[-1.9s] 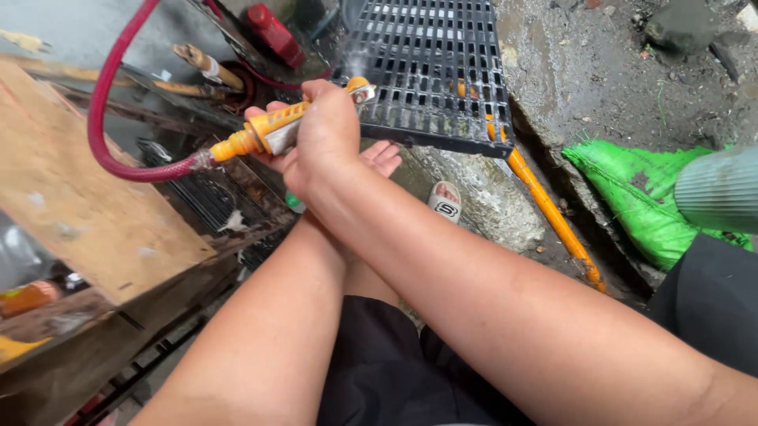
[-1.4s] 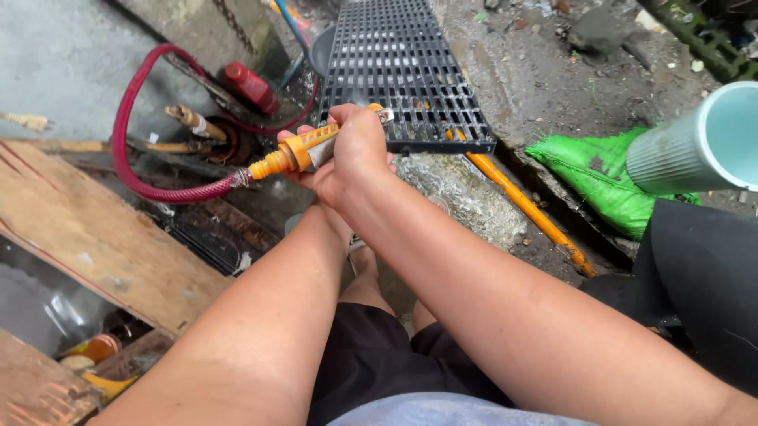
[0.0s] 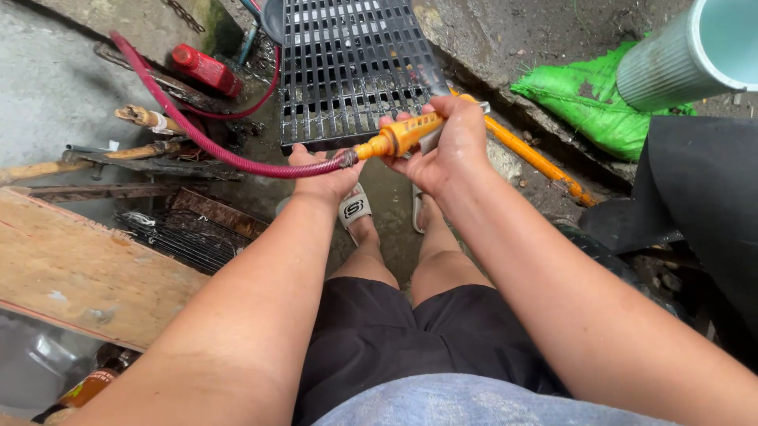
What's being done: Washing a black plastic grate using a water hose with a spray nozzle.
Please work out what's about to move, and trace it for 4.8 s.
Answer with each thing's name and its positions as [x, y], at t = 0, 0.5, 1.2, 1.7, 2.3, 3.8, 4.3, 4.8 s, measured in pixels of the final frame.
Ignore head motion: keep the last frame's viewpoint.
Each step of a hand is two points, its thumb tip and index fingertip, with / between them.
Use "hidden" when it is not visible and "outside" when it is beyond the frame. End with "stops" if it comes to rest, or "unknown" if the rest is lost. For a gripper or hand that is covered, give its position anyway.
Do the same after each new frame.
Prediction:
black plastic grate: [355, 65] [372, 68] [383, 57] [386, 63] [381, 67] [375, 69] [359, 70] [360, 74]
orange spray nozzle on red hose: [409, 133] [403, 141] [347, 127] [318, 131] [301, 132] [322, 147] [407, 110] [403, 123]
left hand: [294, 144]/[337, 149] [318, 140]/[352, 142] [308, 134]/[318, 124] [331, 137]/[367, 135] [341, 144]/[371, 135] [294, 160]/[304, 140] [299, 127]/[331, 135] [298, 129]/[333, 136]
right hand: [435, 100]/[428, 107] [425, 111]/[418, 119] [369, 95]/[364, 103] [338, 98]/[331, 107] [326, 101]/[310, 110] [345, 117]/[332, 124] [428, 86]/[412, 90] [432, 99]/[418, 103]

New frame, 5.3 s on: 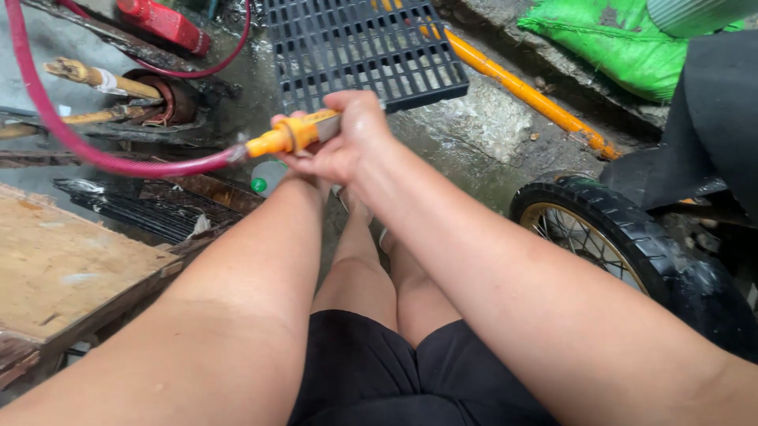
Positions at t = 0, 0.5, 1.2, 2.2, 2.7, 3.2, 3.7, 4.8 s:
black plastic grate: [361, 47] [353, 58] outside [341, 33] [352, 35] [333, 1] outside outside
orange spray nozzle on red hose: [302, 130] [247, 149] [367, 20] [267, 5] outside outside outside outside
left hand: [277, 133]/[284, 123] [284, 112]/[301, 101] [312, 96]/[336, 108] [328, 131]/[339, 132] [333, 110]/[347, 113] [296, 82]/[242, 132] [136, 72]/outside [113, 108]/[192, 36]
right hand: [327, 100]/[303, 113] [267, 114]/[254, 131] outside outside outside outside outside outside

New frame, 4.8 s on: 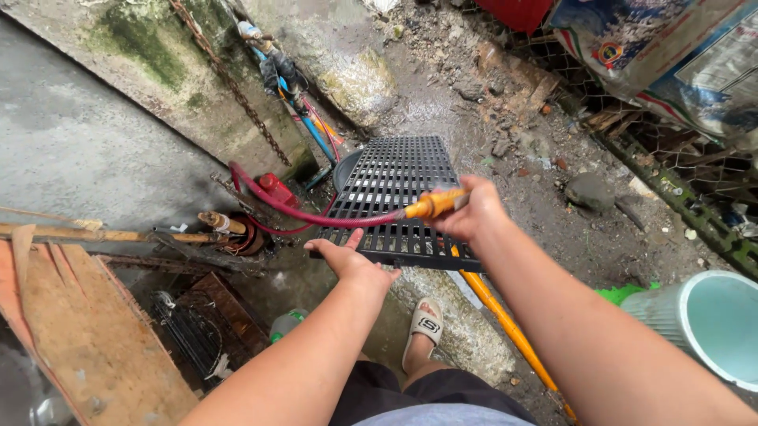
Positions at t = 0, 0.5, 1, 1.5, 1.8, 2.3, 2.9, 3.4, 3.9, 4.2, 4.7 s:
black plastic grate: [400, 189] [414, 174] [414, 175] [411, 179] [416, 177] [498, 119] [473, 180] [450, 169] [435, 170] [430, 161] [426, 171]
orange spray nozzle on red hose: [441, 202] [424, 201] [415, 196] [415, 222] [428, 212] [391, 160] [386, 164] [423, 183] [423, 199] [430, 203] [449, 201]
left hand: [308, 246]/[365, 225] [336, 229]/[378, 210] [326, 234]/[374, 212] [329, 251]/[367, 223] [360, 239]/[375, 226] [301, 184]/[314, 172] [300, 203]/[318, 192] [343, 209]/[368, 202] [369, 211]/[380, 209] [374, 214]/[381, 218] [365, 216]/[393, 213]
right hand: [463, 177]/[441, 186] [473, 183]/[431, 187] [453, 171]/[419, 183] [444, 204]/[427, 232] [480, 203]/[453, 217] [544, 72]/[553, 73] [445, 220]/[434, 207] [419, 237]/[418, 220] [419, 241]/[411, 221] [452, 220]/[449, 215] [464, 190]/[467, 198]

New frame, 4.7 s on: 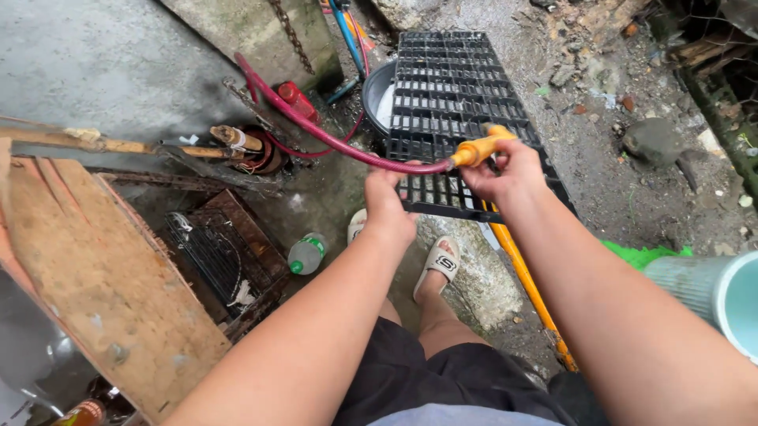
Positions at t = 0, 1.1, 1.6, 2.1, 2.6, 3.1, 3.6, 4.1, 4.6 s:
black plastic grate: [462, 112] [475, 156] [457, 171] [461, 174] [460, 172] [455, 173] [454, 171] [445, 168] [449, 183]
orange spray nozzle on red hose: [478, 149] [390, 208] [431, 232] [416, 224] [440, 226] [449, 232] [461, 239] [462, 242] [449, 265]
left hand: [377, 160]/[411, 161] [347, 212]/[363, 197] [378, 220]/[394, 208] [380, 219]/[392, 206] [415, 205]/[431, 210] [408, 225]/[409, 222] [405, 230]/[406, 228] [397, 233]/[398, 231] [399, 235]/[400, 235]
right hand: [499, 138]/[501, 148] [413, 179]/[403, 187] [460, 210]/[452, 215] [439, 202]/[432, 208] [466, 206]/[457, 208] [477, 213]/[466, 216] [492, 222]/[473, 219] [493, 227]/[481, 228] [477, 251]/[467, 252]

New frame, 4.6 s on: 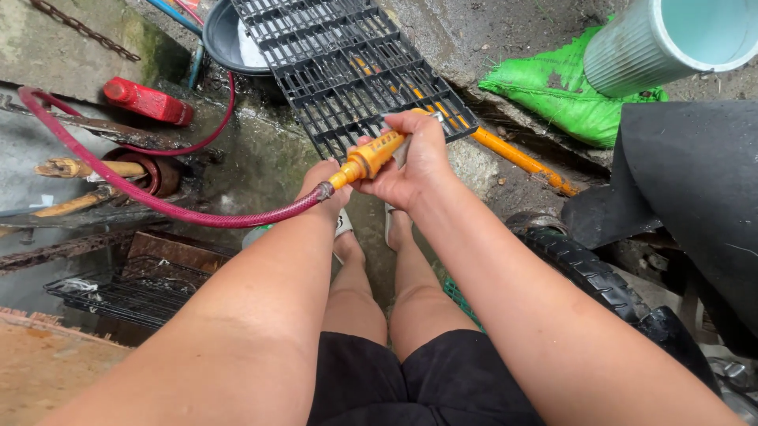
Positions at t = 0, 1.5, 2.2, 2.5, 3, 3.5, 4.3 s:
black plastic grate: [343, 71] [332, 82] [313, 66] [331, 68] [351, 72] [360, 92] [357, 89]
orange spray nozzle on red hose: [374, 153] [414, 92] [347, 60] [390, 37] [416, 39] [404, 34] [365, 42]
left hand: [332, 159]/[334, 158] [314, 161]/[319, 159] [320, 160]/[320, 158] [318, 162]/[321, 161] [332, 163]/[336, 163] [340, 165]/[338, 165] [340, 168]/[336, 167]
right hand: [391, 117]/[384, 126] [431, 57]/[412, 67] [354, 15]/[344, 28] outside/[396, 6] outside/[415, 6] outside/[394, 12] [368, 2]/[359, 15]

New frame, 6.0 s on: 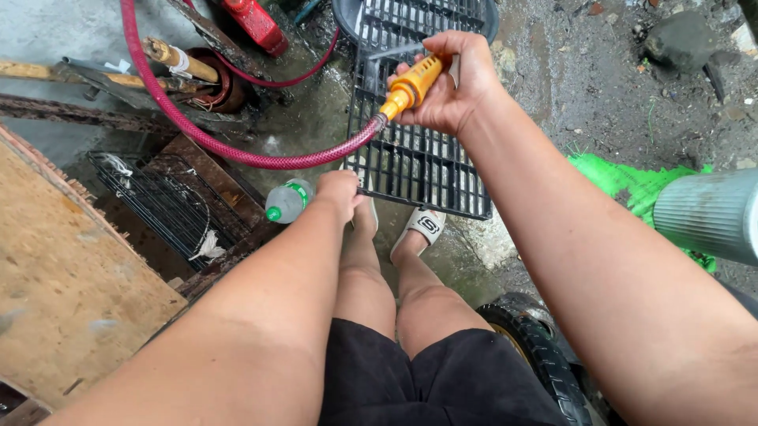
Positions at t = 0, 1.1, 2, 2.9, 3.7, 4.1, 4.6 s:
black plastic grate: [420, 124] [417, 116] [423, 111] [443, 124] [445, 103] [442, 92] [411, 112]
orange spray nozzle on red hose: [415, 83] [459, 44] [461, 42] outside outside outside [503, 41]
left hand: [356, 176]/[356, 171] [353, 169]/[351, 167] [348, 177]/[347, 183] [358, 189]/[360, 194] [359, 181]/[359, 185] [351, 182]/[347, 182] [329, 198]/[337, 200]
right hand: [429, 42]/[421, 53] outside/[459, 8] outside/[469, 1] outside outside outside outside

